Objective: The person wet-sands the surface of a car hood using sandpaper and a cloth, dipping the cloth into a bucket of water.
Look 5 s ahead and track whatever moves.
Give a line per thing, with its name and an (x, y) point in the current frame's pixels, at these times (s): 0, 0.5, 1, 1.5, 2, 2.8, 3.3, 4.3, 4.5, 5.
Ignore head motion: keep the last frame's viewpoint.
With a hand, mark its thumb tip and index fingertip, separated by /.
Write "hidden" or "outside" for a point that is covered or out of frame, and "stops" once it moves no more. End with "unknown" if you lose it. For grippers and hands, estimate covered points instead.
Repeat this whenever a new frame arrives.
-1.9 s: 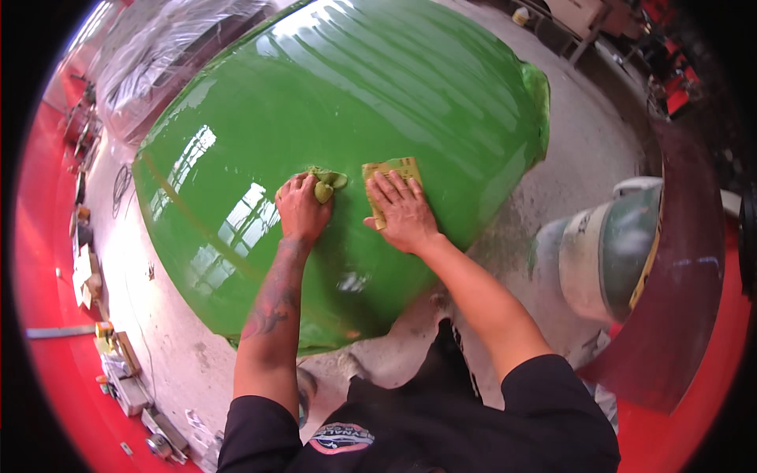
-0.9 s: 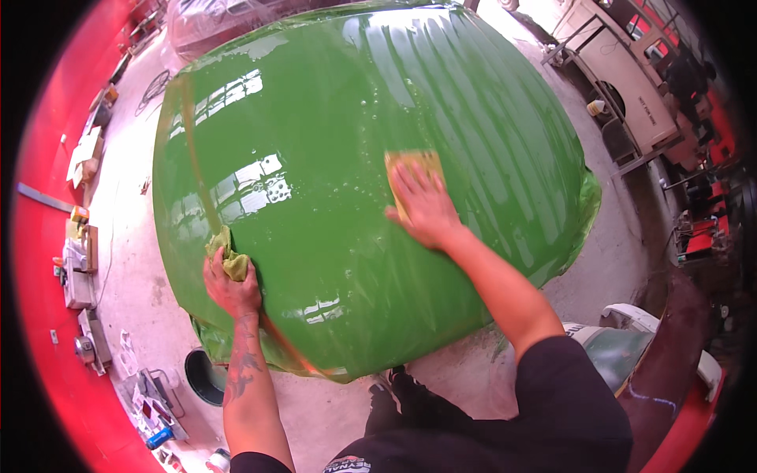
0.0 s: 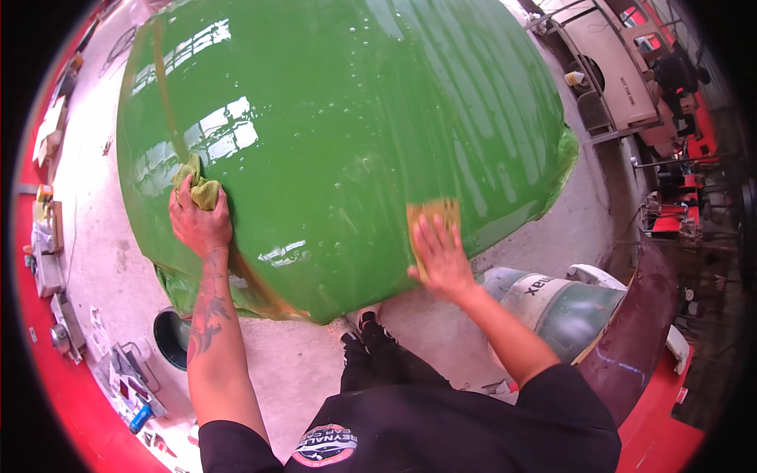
crumpled yellow-green cloth: (198, 184) (198, 183) (199, 182) (201, 182) (174, 185) stops
yellow sandpaper sheet: (434, 233) (408, 161) (374, 127) (336, 169) (325, 255) (231, 164) (291, 242) (311, 96) (300, 70) (319, 150)
left hand: (217, 188)/(189, 174) (219, 187)/(190, 171) (220, 189)/(189, 174) (222, 191)/(191, 175) (197, 190)/(172, 174) (202, 191)/(175, 174) (201, 193)/(177, 176) stops
right hand: (410, 269)/(417, 226) (380, 195)/(391, 151) (347, 163)/(357, 116) (325, 213)/(315, 165) (329, 301)/(304, 266) (237, 212)/(224, 176) (296, 288)/(274, 245) (288, 128)/(300, 88) (273, 98)/(289, 65) (306, 188)/(304, 144)

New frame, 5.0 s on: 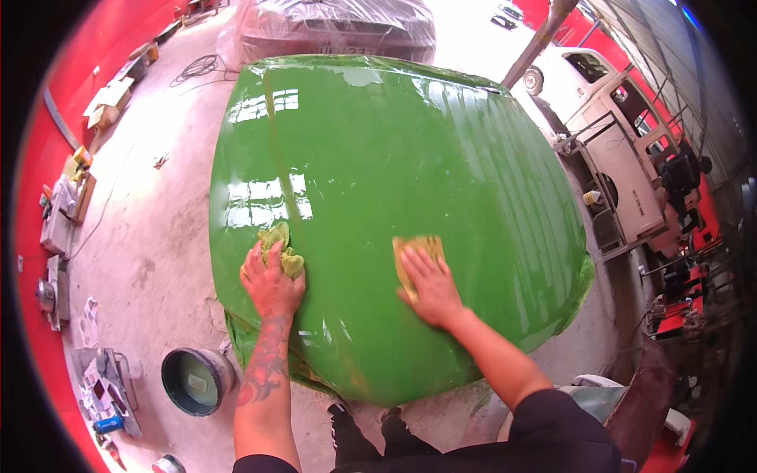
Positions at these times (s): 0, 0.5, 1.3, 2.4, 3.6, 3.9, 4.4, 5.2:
yellow sandpaper sheet: (419, 264) (405, 342) (364, 291) (366, 270) (422, 314) (422, 322) (431, 297) (440, 234)
right hand: (401, 292)/(407, 256) (389, 379)/(389, 338) (368, 331)/(352, 295) (356, 311)/(345, 273) (418, 309)/(410, 280) (418, 292)/(415, 262) (469, 296)/(458, 286) (420, 252)/(430, 221)

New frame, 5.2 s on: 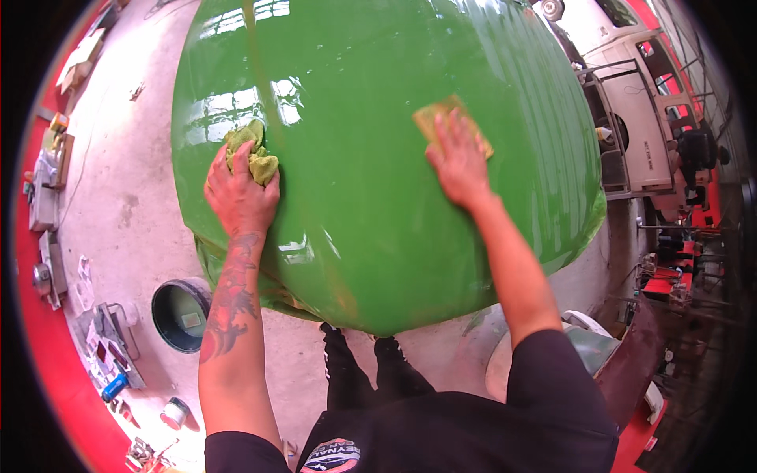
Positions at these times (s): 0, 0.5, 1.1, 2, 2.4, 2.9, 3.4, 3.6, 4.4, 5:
yellow sandpaper sheet: (452, 132) (424, 193) (481, 257) (489, 128) (472, 155) (430, 49) (400, 144) (371, 46) (316, 122) (372, 289)
right hand: (426, 152)/(440, 117) (407, 219)/(412, 175) (466, 270)/(476, 231) (471, 138)/(482, 107) (446, 184)/(458, 138) (406, 68)/(412, 44) (389, 178)/(377, 140) (347, 72)/(349, 43) (302, 161)/(290, 124) (351, 301)/(363, 263)

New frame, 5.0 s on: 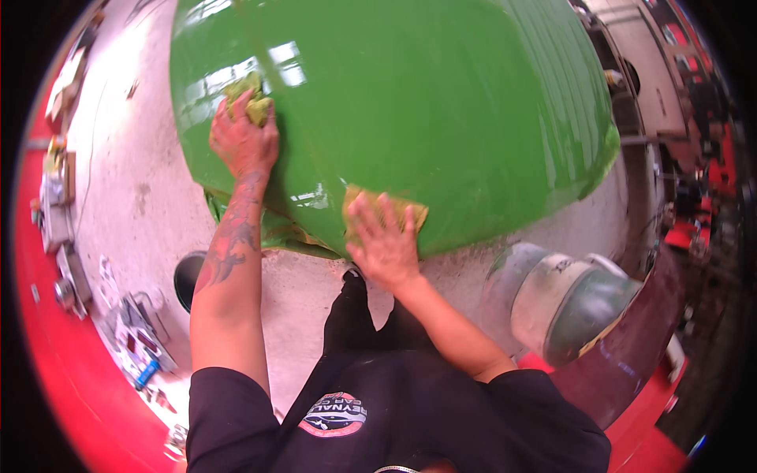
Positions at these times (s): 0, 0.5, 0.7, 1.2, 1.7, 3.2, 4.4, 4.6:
crumpled yellow-green cloth: (250, 99) (245, 97) (243, 96) (243, 94) (242, 96) (276, 133) (282, 128) (270, 122)
yellow sandpaper sheet: (384, 219) (401, 242) (441, 231) (560, 228) (407, 235) (493, 79) (386, 127) (419, 220)
left hand: (270, 104)/(248, 91) (262, 104)/(242, 91) (260, 103)/(239, 90) (259, 103)/(238, 92) (259, 105)/(237, 93) (297, 139)/(275, 127) (305, 139)/(282, 120) (296, 135)/(270, 117)
right hand: (364, 234)/(372, 192) (371, 249)/(392, 219) (410, 239)/(431, 211) (584, 235)/(571, 213) (402, 242)/(411, 209) (479, 106)/(478, 69) (389, 167)/(364, 135) (420, 233)/(380, 226)

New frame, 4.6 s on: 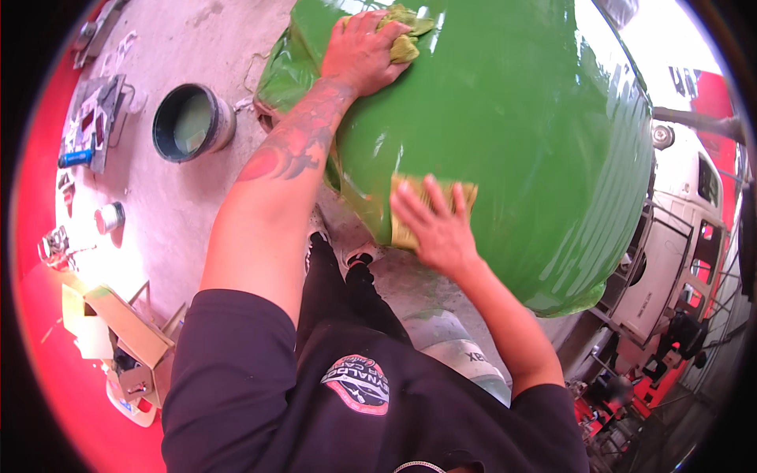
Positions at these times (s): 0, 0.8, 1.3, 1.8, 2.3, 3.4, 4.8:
crumpled yellow-green cloth: (400, 32) (406, 36) (408, 33) (403, 12) (405, 5) (401, 7) (395, 7)
yellow sandpaper sheet: (432, 213) (411, 233) (394, 211) (393, 160) (419, 160) (516, 55) (578, 79)
left hand: (406, 60)/(405, 29) (411, 59)/(405, 31) (411, 61)/(404, 31) (407, 34)/(404, 10) (407, 25)/(406, 3) (401, 28)/(404, 3) (389, 27)/(395, 2)
right hand: (421, 225)/(398, 188) (409, 251)/(378, 230) (397, 234)/(360, 209) (381, 186)/(359, 147) (393, 188)/(388, 136) (482, 67)/(499, 37) (555, 75)/(570, 61)

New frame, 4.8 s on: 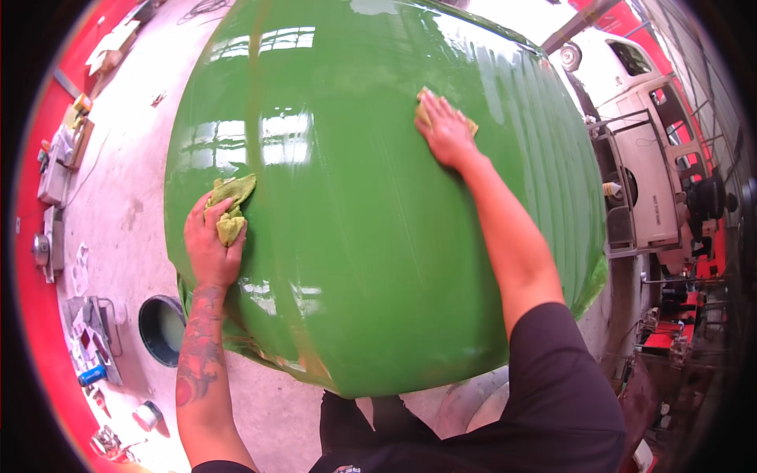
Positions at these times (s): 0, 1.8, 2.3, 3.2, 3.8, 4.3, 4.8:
crumpled yellow-green cloth: (231, 206) (225, 203) (228, 202) (231, 206) (236, 204) (224, 159) (224, 160)
yellow sandpaper sheet: (445, 115) (476, 361) (448, 294) (383, 342) (330, 298) (291, 154) (301, 246)
left hand: (240, 227)/(227, 203) (234, 220)/(224, 198) (236, 216)/(226, 195) (246, 223)/(228, 200) (251, 224)/(233, 198) (225, 188)/(224, 153) (216, 188)/(223, 161)
right hand: (420, 132)/(426, 102) (459, 360)/(448, 331) (432, 321)/(424, 286) (377, 360)/(345, 339) (320, 327)/(296, 294) (274, 178)/(276, 136) (282, 265)/(286, 214)

